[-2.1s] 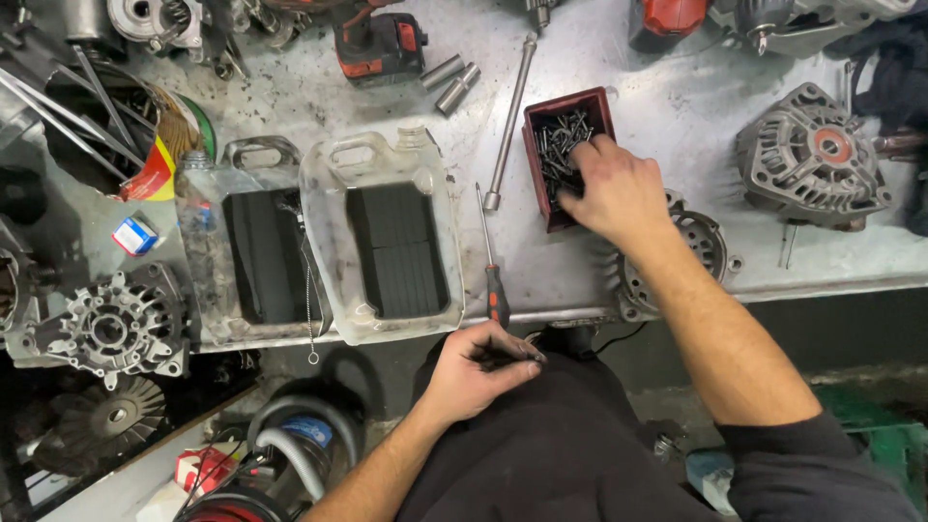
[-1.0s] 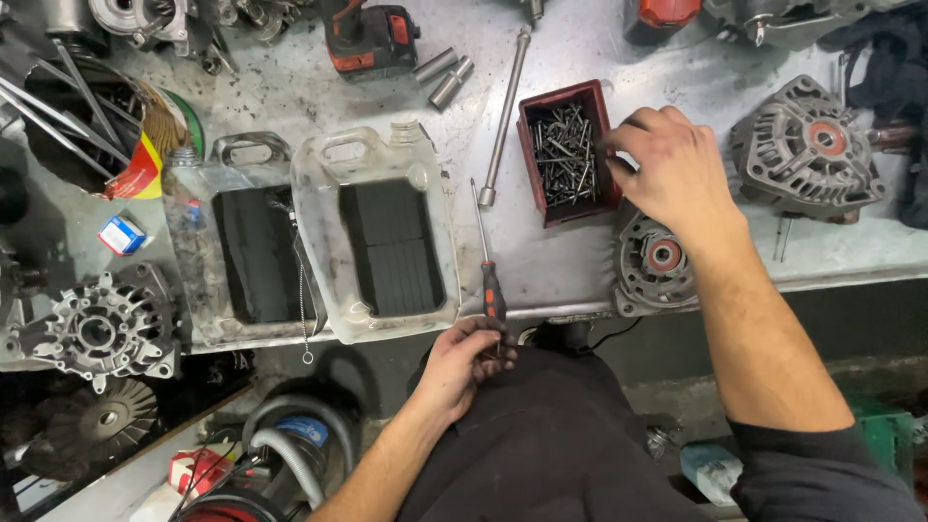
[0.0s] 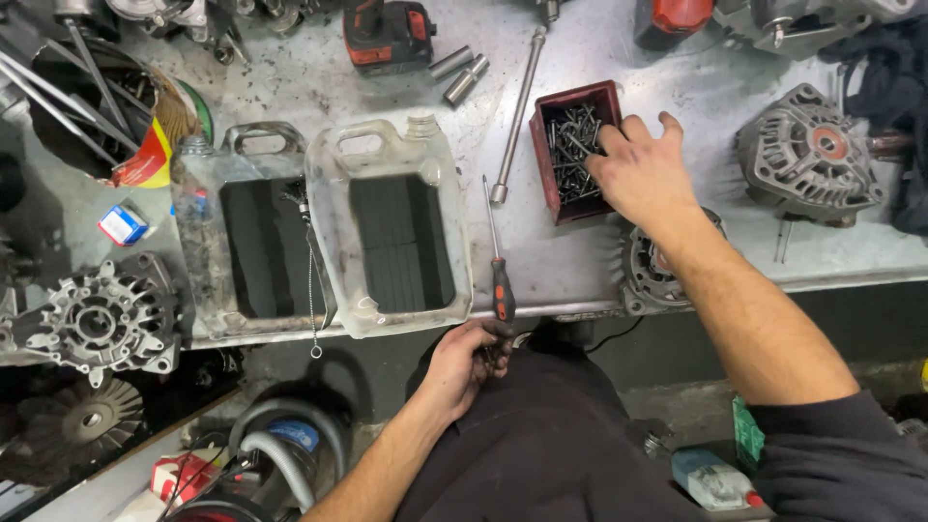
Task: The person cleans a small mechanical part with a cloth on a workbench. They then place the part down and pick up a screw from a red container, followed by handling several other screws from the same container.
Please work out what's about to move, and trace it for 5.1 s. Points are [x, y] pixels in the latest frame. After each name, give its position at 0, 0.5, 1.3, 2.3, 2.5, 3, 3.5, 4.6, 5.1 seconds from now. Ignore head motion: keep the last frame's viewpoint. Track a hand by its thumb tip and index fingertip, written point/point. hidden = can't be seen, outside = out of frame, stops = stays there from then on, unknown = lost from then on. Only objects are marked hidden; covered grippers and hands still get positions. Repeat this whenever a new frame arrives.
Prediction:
red plastic screw bin: [580, 151] [580, 151] [580, 151] [587, 144] [585, 142] [588, 138] [588, 127] stops
bunch of small screws: [490, 352] [494, 349] hidden hidden hidden hidden [530, 242] [539, 254] [536, 253]
left hand: [490, 337]/[506, 332] [498, 333]/[513, 332] [540, 273]/[550, 277] [556, 262]/[568, 265] [555, 262]/[566, 265] [550, 264]/[561, 267] [536, 235]/[554, 218] [543, 257]/[563, 239] [541, 254]/[560, 242]
right hand: [606, 169]/[604, 170] [576, 184]/[570, 164] [589, 169]/[577, 120] [571, 188]/[574, 193] [575, 186]/[577, 190] [569, 181]/[580, 190] [584, 219]/[589, 212] [592, 189]/[604, 183] [587, 186]/[604, 188]

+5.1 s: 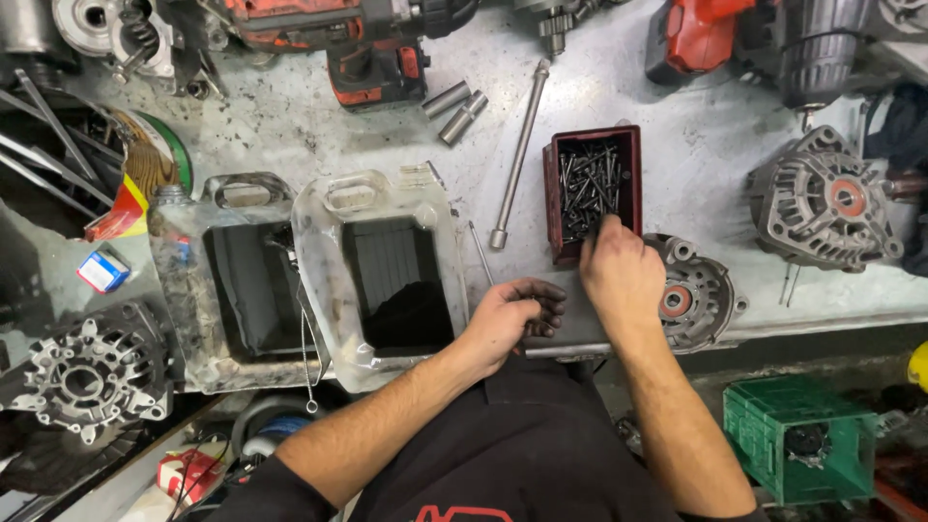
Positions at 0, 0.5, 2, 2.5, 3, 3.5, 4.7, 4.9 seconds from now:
left hand: [541, 310]/[561, 297] [538, 313]/[561, 293] [551, 303]/[564, 290] [559, 310]/[570, 299] [564, 316]/[576, 298] [557, 307]/[570, 292] stops
right hand: [590, 237]/[606, 239] [615, 250]/[614, 247] [611, 248]/[615, 247] [627, 248]/[626, 248] [586, 251]/[579, 222] [588, 238]/[597, 238] [579, 247]/[598, 243] [580, 248]/[599, 242]

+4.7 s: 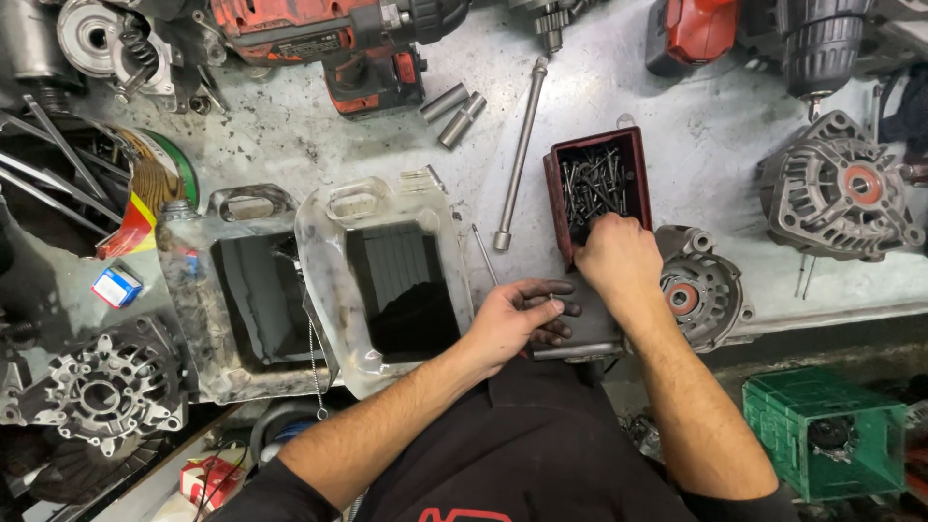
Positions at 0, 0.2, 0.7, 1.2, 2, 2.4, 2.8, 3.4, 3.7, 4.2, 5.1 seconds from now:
bunch of small screws: [551, 299] [552, 298] [550, 298] [570, 309] [566, 308] [557, 298] [553, 293] [541, 285] [543, 281] [537, 280] [524, 281]
small metal screw: hidden hidden [588, 234] [595, 312] hidden hidden hidden hidden hidden hidden hidden
left hand: [557, 305]/[571, 290] [556, 304]/[570, 289] [555, 303]/[569, 288] [577, 318]/[587, 296] [565, 314]/[574, 295] [557, 303]/[568, 287] [551, 298]/[561, 282] [540, 290]/[550, 275] [541, 286]/[550, 272] [532, 279]/[548, 266] [527, 276]/[545, 271]
right hand: [582, 246]/[602, 241] [584, 247]/[604, 239] [584, 243]/[593, 237] [598, 318]/[621, 287] [586, 333]/[589, 325] [593, 245]/[576, 187] [597, 240]/[580, 183] [594, 237]/[598, 193] [586, 230]/[585, 184] [579, 228]/[590, 194] [571, 199]/[582, 192]

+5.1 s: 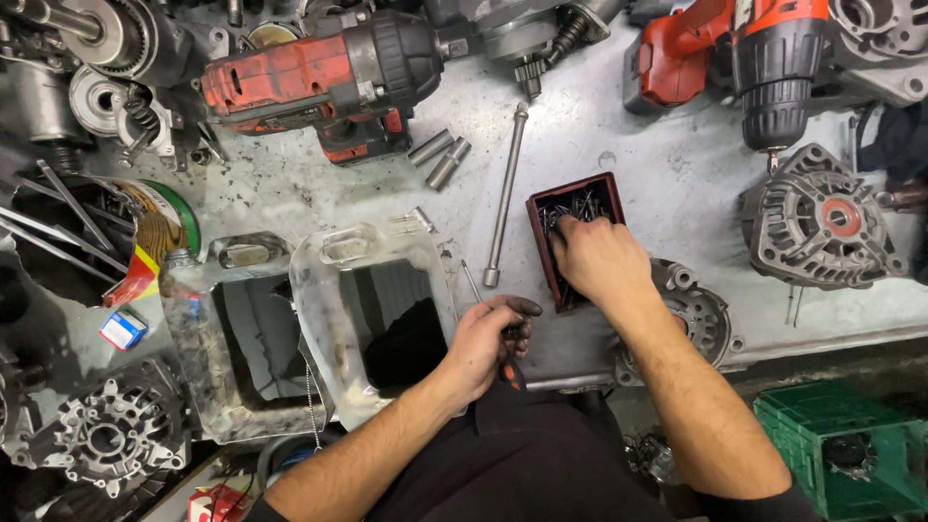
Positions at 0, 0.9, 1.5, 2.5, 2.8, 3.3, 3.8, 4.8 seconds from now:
bunch of small screws: [515, 322] [517, 320] [513, 325] [518, 333] [516, 335] [517, 333] [521, 337] [523, 340]
left hand: [517, 318]/[535, 313] [518, 315]/[535, 312] [514, 320]/[531, 317] [521, 327]/[538, 324] [519, 327]/[534, 324] [521, 328]/[536, 325] [525, 330]/[543, 329] [528, 333]/[544, 330]
right hand: [559, 242]/[569, 234] [566, 228]/[571, 225] [579, 219]/[575, 212] [568, 228]/[575, 224] [576, 222]/[579, 219] [566, 224]/[577, 217] [567, 225]/[581, 219] [564, 214]/[575, 206]

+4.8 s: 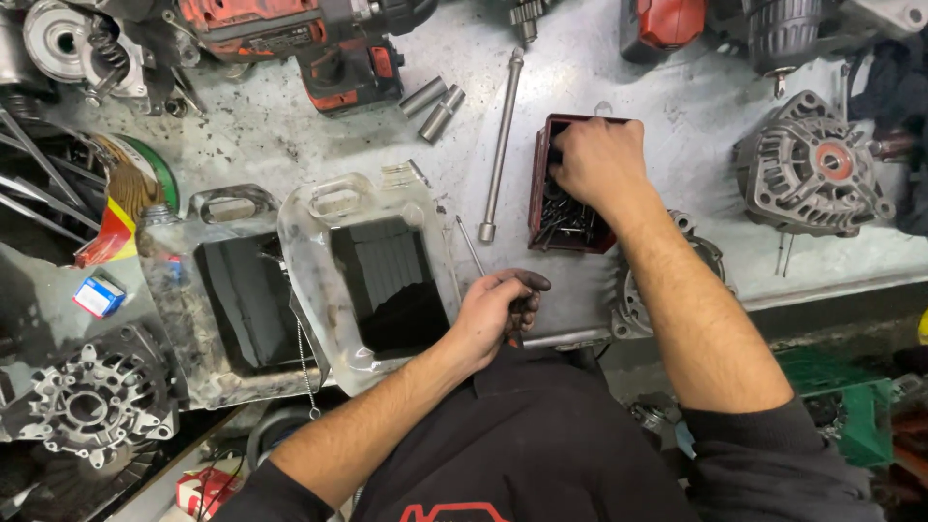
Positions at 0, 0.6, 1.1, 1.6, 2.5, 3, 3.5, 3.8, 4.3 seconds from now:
bunch of small screws: [521, 297] [522, 297] [523, 298] [560, 297] [649, 366] [639, 359] [565, 276] hidden hidden
left hand: [526, 290]/[542, 287] [526, 290]/[543, 288] [527, 291]/[545, 288] [561, 290]/[578, 267] [628, 361]/[655, 334] [642, 372]/[668, 321] [574, 270]/[601, 239] [558, 262]/[589, 229] [562, 258]/[584, 233]
right hand: [559, 170]/[569, 162] [557, 157]/[573, 150] [557, 156]/[572, 149] [626, 299]/[639, 290] [657, 394]/[693, 362] [647, 372]/[685, 343] [641, 295]/[658, 270] [603, 194]/[600, 170] [589, 164]/[591, 151]

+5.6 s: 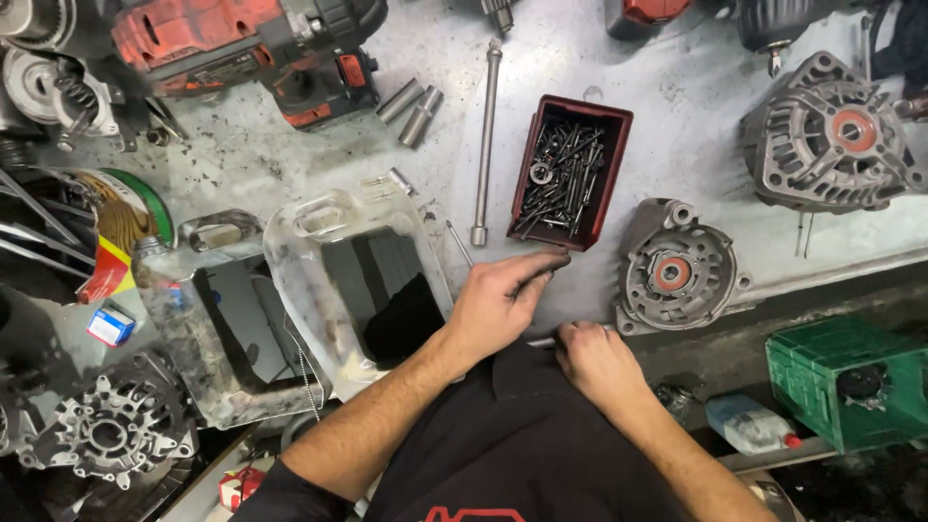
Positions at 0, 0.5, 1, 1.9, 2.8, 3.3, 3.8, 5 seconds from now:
bunch of small screws: [515, 290] [501, 275] [489, 274] hidden hidden hidden hidden [503, 258]
left hand: [544, 277]/[561, 255] [529, 261]/[542, 239] [517, 260]/[529, 238] [512, 250]/[527, 218] [503, 209]/[511, 180] [502, 207]/[508, 180] [502, 208]/[508, 182] [515, 242]/[525, 219]
right hand: [562, 350]/[571, 341] [562, 195]/[572, 161] [552, 143]/[571, 140] [560, 178]/[564, 121] [583, 184]/[592, 158] [585, 165]/[584, 143] [630, 168]/[627, 144] [565, 189]/[591, 139]

